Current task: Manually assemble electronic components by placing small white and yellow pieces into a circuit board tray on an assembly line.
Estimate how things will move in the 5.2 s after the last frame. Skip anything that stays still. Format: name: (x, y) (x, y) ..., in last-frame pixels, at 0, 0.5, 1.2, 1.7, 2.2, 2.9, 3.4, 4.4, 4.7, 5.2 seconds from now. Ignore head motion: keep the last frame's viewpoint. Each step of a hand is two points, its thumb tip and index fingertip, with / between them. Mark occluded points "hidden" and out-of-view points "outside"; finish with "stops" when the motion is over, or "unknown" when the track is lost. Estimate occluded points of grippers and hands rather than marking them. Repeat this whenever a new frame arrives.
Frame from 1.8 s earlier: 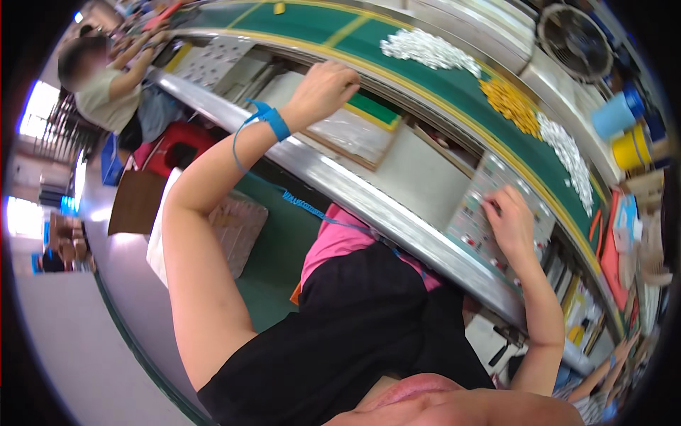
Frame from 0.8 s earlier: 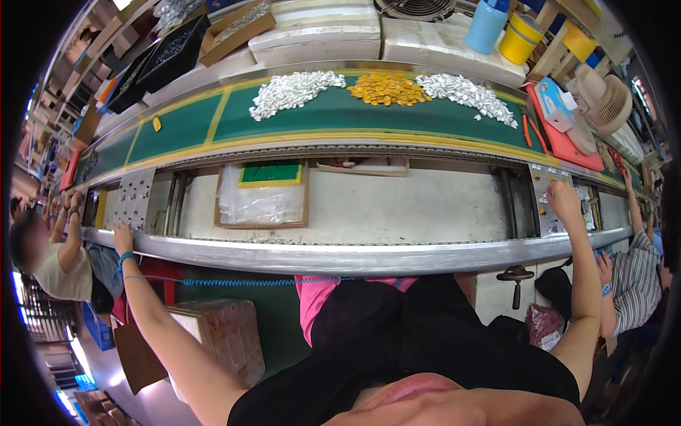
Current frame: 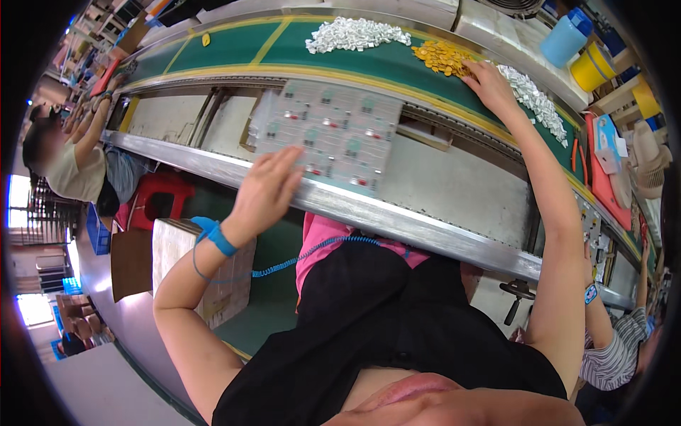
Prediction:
green circuit board panel: (332, 136) (404, 156) stops
yellow disc component: hidden hidden hidden (416, 57) (388, 87) (390, 104) (385, 108) hidden hidden hidden
yellow disc component: hidden hidden hidden (475, 86) (443, 114) hidden hidden (449, 118) (449, 127) (452, 135)
left hand: (294, 176)/(295, 153) (413, 83)/(415, 78) (421, 64)/(423, 61) (410, 47)/(413, 52) (396, 70)/(399, 74) (390, 96)/(391, 95) (385, 108)/(386, 103) (389, 108)/(391, 102) stops
right hand: (466, 78)/(467, 62) (465, 80)/(465, 74) (475, 99)/(470, 90) (480, 82)/(477, 86) (449, 113)/(445, 113) (437, 127)/(433, 125) (434, 130)/(430, 130) (453, 119)/(445, 115) (454, 128)/(448, 124) (457, 129)/(455, 127)

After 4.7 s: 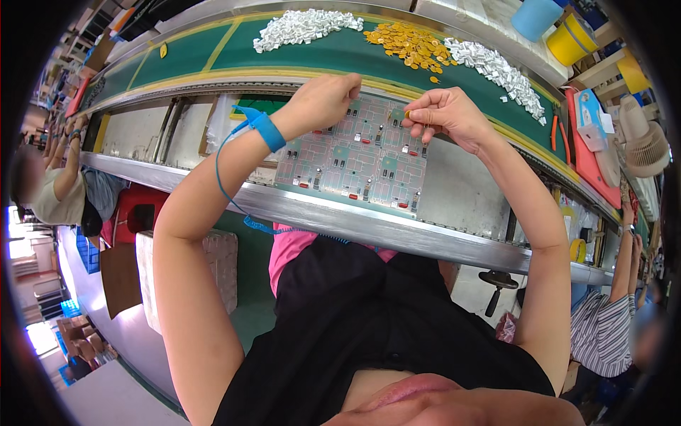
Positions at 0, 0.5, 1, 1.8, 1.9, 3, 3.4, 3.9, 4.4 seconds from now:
yellow disc component: (408, 113) (410, 122) hidden hidden hidden hidden hidden (425, 180) (425, 180)
left hand: (345, 97)/(349, 95) (343, 100)/(347, 96) (334, 83)/(340, 73) (330, 120)/(331, 124) (330, 124)/(331, 127) (327, 151)/(327, 144) (333, 152)/(334, 144) (392, 89)/(383, 89) (394, 57)/(384, 50)
right hand: (412, 114)/(406, 111) (415, 115)/(413, 112) (388, 159)/(386, 154) (390, 164)/(382, 162) (390, 165)/(384, 164) (420, 147)/(396, 142) (425, 139)/(409, 127) (432, 131)/(428, 128) (359, 111)/(356, 106)

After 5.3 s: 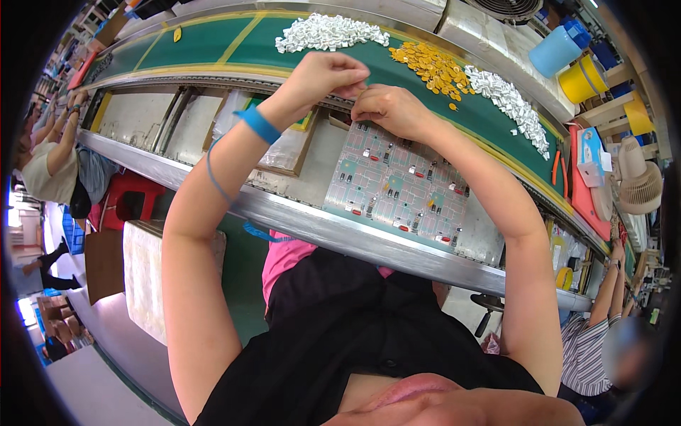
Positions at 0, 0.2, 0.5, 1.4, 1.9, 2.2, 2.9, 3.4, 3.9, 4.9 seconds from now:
green circuit board panel: (402, 186) (402, 186) (402, 186) (403, 175) (418, 184) stops
small white component: hidden hidden hidden hidden (512, 131) (505, 130) (471, 155) stops
small white component: hidden hidden hidden hidden hidden hidden hidden (387, 49) (459, 123) hidden
small white component: hidden hidden hidden hidden hidden hidden hidden hidden (501, 135) (492, 160)
left hand: (363, 72)/(364, 74) (333, 96)/(334, 99) (327, 152)/(330, 147) (333, 167)/(336, 161) (358, 152)/(358, 142) (349, 49)/(351, 40) (356, 53)/(357, 48) (384, 41)/(386, 46) (458, 119)/(458, 120) (458, 145)/(465, 130)
right hand: (362, 117)/(356, 115) (360, 120)/(356, 120) (375, 119)/(360, 113) (457, 152)/(446, 141) (516, 135)/(515, 129) (506, 134)/(506, 130) (472, 158)/(475, 155) (505, 137)/(507, 132) (508, 140)/(504, 129) (493, 163)/(489, 156)

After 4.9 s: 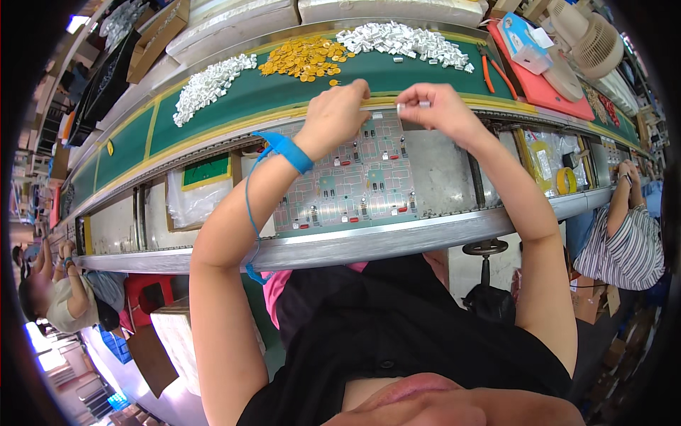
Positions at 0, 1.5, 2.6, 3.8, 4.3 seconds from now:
left hand: (364, 112)/(365, 94) (372, 158)/(373, 152) (374, 166)/(374, 162) (244, 66)/(242, 63) (301, 91)/(300, 89)
right hand: (402, 110)/(397, 105) (400, 60)/(402, 56) (395, 77)/(393, 69) (339, 115)/(338, 114) (346, 109)/(340, 102)

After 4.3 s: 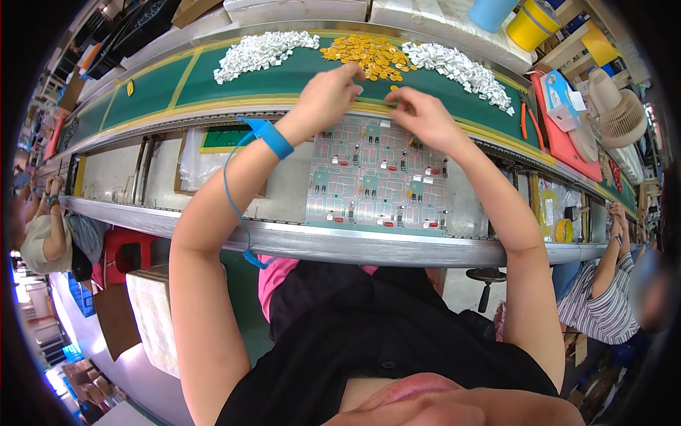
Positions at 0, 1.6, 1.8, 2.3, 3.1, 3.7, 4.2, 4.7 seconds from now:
left hand: (361, 86)/(359, 84) (314, 71)/(311, 68) (352, 113)/(348, 111) (351, 132)/(348, 130) (367, 168)/(366, 165) (388, 167)/(385, 159) (274, 60)/(272, 59) (301, 65)/(299, 61)
right hand: (397, 117)/(393, 108) (390, 172)/(380, 160) (390, 175)/(379, 165) (388, 173)/(378, 162) (430, 116)/(430, 104) (470, 91)/(472, 89) (403, 110)/(401, 102) (358, 119)/(353, 115)

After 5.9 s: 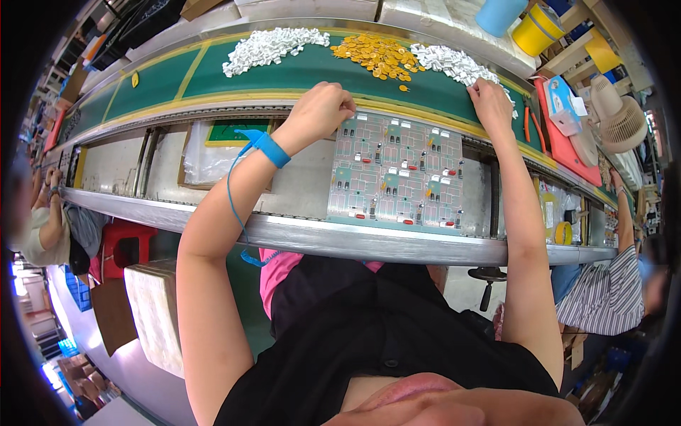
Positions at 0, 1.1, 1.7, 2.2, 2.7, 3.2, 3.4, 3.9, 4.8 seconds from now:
green circuit board panel: (398, 171) (398, 171) (398, 171) (398, 171) (398, 171) (431, 182) (481, 192) (544, 198) (544, 198)
green circuit board panel: hidden hidden hidden hidden hidden hidden (48, 172) (48, 172) (85, 163)
small white component: hidden (307, 70) (337, 125) hidden hidden hidden hidden hidden hidden
left hand: (349, 113)/(348, 111) (311, 72)/(306, 68) (333, 124)/(335, 121) (342, 157)/(343, 154) (338, 116)/(338, 111) (294, 79)/(297, 72) (302, 83)/(305, 78) (318, 92)/(322, 88) (105, 168)/(100, 166)
right hand: (470, 89)/(479, 90) (407, 124)/(404, 115) (364, 171)/(359, 164) (380, 154)/(374, 140) (357, 197)/(350, 183) (355, 242)/(349, 218) (421, 232)/(421, 218) (437, 131)/(437, 115) (425, 94)/(418, 85)

